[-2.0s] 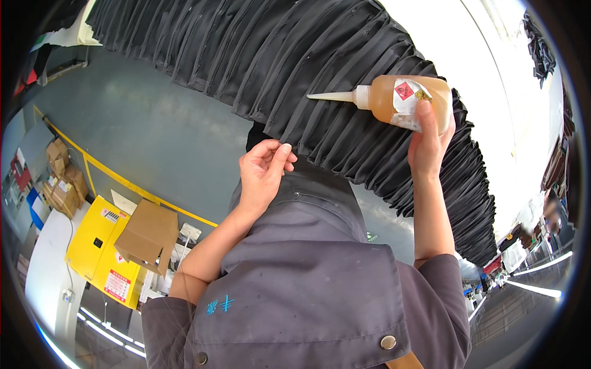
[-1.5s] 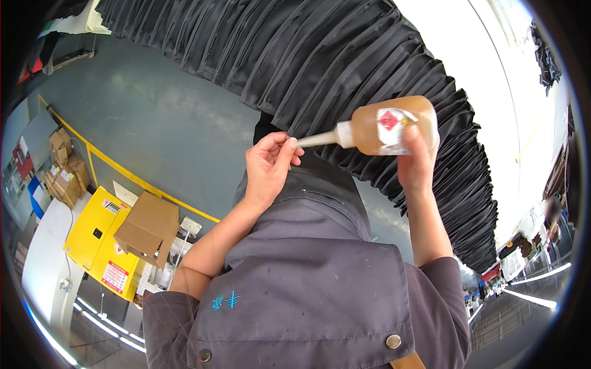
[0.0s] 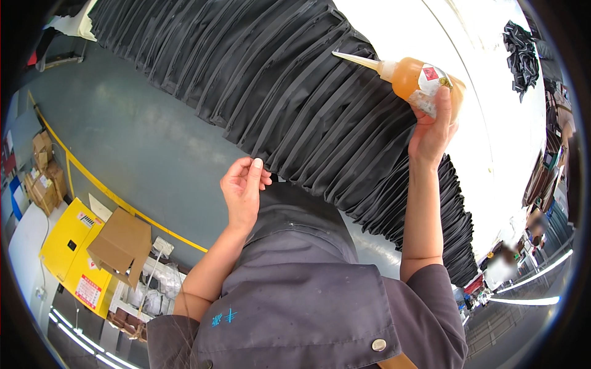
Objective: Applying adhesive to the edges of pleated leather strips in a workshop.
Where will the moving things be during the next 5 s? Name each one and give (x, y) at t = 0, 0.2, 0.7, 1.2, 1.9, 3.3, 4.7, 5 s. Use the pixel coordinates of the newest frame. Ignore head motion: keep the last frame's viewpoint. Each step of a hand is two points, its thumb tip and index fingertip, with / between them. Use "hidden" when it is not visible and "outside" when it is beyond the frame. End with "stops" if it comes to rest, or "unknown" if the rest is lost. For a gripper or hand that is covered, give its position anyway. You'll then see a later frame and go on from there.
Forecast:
amber glue squeeze bottle with long nozzle: (422, 85) (416, 88) (393, 101) (374, 123) (425, 124) (421, 105) (452, 137) (445, 120)
left hand: (258, 162)/(262, 164) (258, 161)/(262, 164) (261, 160)/(265, 162) (263, 160)/(267, 161) (265, 168)/(268, 165) (272, 172)/(272, 167) (279, 188)/(281, 182) (282, 181)/(284, 180)
right hand: (448, 90)/(441, 76) (440, 94)/(435, 79) (415, 102)/(413, 85) (387, 128)/(396, 108) (445, 128)/(419, 103) (444, 110)/(439, 95) (462, 144)/(440, 122) (468, 132)/(464, 115)

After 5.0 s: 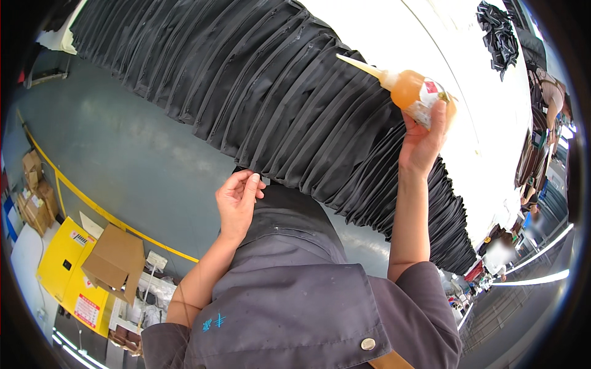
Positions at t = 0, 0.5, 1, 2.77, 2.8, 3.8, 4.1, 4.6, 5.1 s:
amber glue squeeze bottle with long nozzle: (418, 97) (405, 87) (388, 100) (417, 153) (415, 153) (426, 102) (425, 96) (416, 96) (401, 109)
left hand: (256, 176)/(258, 176) (255, 174)/(258, 175) (257, 174)/(259, 175) (277, 184)/(278, 180) (277, 183)/(278, 180) (268, 174)/(269, 173) stops
right hand: (443, 105)/(438, 90) (427, 90)/(421, 78) (410, 101)/(408, 86) (441, 161)/(429, 142) (440, 163)/(428, 142) (448, 112)/(440, 97) (445, 104)/(438, 90) (436, 98)/(429, 87) (419, 111)/(416, 99)

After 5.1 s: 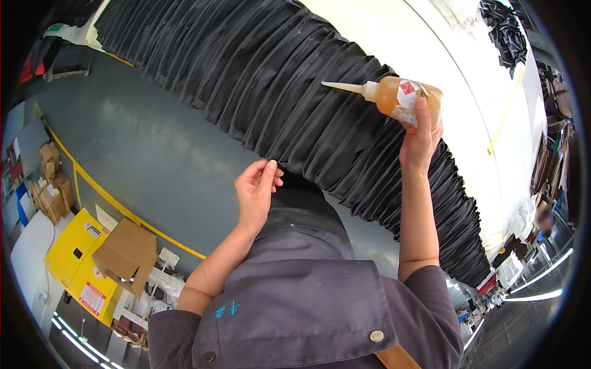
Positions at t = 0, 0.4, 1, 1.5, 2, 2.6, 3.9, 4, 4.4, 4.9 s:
amber glue squeeze bottle with long nozzle: (404, 100) (392, 110) (359, 146) (446, 113) (437, 103) (417, 114) (456, 158) (449, 149) (447, 118) (442, 109)
left hand: (272, 163)/(277, 164) (274, 163)/(277, 163) (276, 163)/(279, 163) (290, 180)/(289, 176) (291, 177)/(289, 178) (290, 174)/(289, 175) (309, 184)/(310, 180) (312, 185)/(311, 181) (309, 180)/(303, 178) (303, 180)/(302, 177)
right hand: (421, 99)/(420, 90) (412, 110)/(408, 96) (380, 142)/(377, 125) (468, 121)/(460, 109) (457, 108)/(452, 98) (436, 117)/(433, 105) (470, 168)/(457, 148) (470, 161)/(461, 143) (465, 126)/(461, 111) (461, 114)/(454, 102)

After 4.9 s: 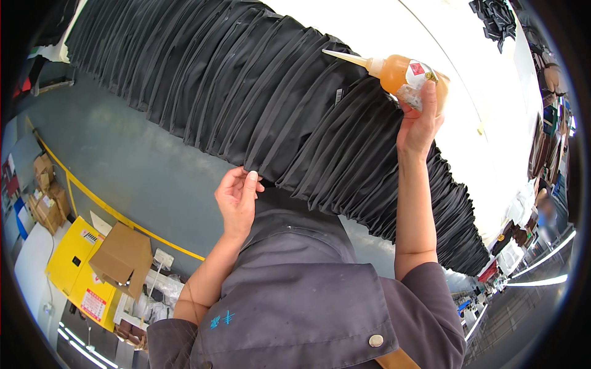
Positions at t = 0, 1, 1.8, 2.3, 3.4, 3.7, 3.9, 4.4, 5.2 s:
amber glue squeeze bottle with long nozzle: (410, 80) (404, 85) (365, 119) (348, 148) (405, 100) (394, 110) (383, 122) (357, 149) (437, 124)
left hand: (254, 173)/(254, 170) (252, 171)/(254, 172) (254, 172)/(256, 171) (253, 171)/(256, 170) (268, 179)/(270, 181) (270, 179)/(270, 180) (270, 178)/(271, 179) (272, 178)/(272, 180) (282, 190)/(278, 190)
right hand: (433, 84)/(426, 72) (427, 91)/(423, 77) (380, 117)/(383, 101) (375, 141)/(366, 123) (426, 101)/(423, 88) (412, 110)/(411, 95) (400, 121)/(403, 105) (370, 150)/(375, 133) (459, 132)/(454, 118)

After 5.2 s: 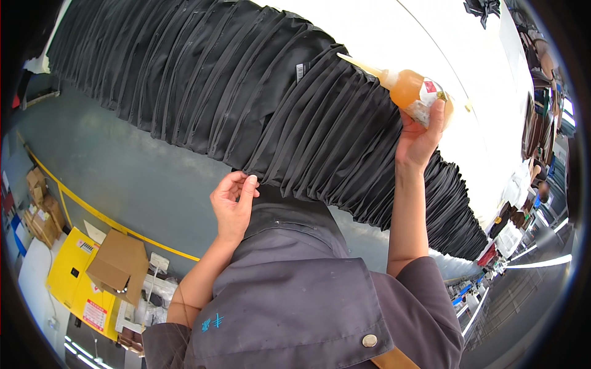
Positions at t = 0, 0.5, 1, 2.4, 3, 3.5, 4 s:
amber glue squeeze bottle with long nozzle: (417, 97) (402, 92) (379, 106) (444, 110) (420, 93) (419, 94) (401, 104)
left hand: (254, 179)/(251, 179) (250, 177)/(250, 178) (252, 177)/(252, 177) (272, 187)/(270, 185) stops
right hand: (442, 104)/(436, 90) (425, 96)/(419, 83) (399, 107)/(396, 95) (464, 123)/(449, 105) (442, 99)/(435, 86) (441, 99)/(436, 86) (421, 105)/(418, 91)

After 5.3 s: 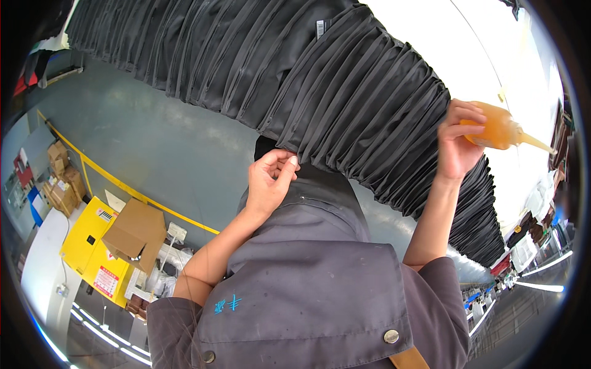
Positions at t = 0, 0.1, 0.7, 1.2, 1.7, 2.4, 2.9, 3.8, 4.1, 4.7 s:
amber glue squeeze bottle with long nozzle: (489, 125) (498, 125) (463, 84) (452, 82) (435, 97) (401, 130) (463, 117) (455, 90) (444, 98) (416, 125)
left hand: (294, 159)/(294, 158) (299, 162)/(299, 160) (305, 166)/(299, 164) (301, 164)/(297, 167) unknown
right hand: (490, 127)/(481, 109) (502, 129)/(496, 111) (486, 93)/(479, 78) (472, 88)/(468, 73) (457, 100)/(453, 85) (417, 131)/(417, 116) (482, 127)/(465, 104) (476, 94)/(469, 81) (465, 101)/(460, 86) (433, 126)/(432, 111)

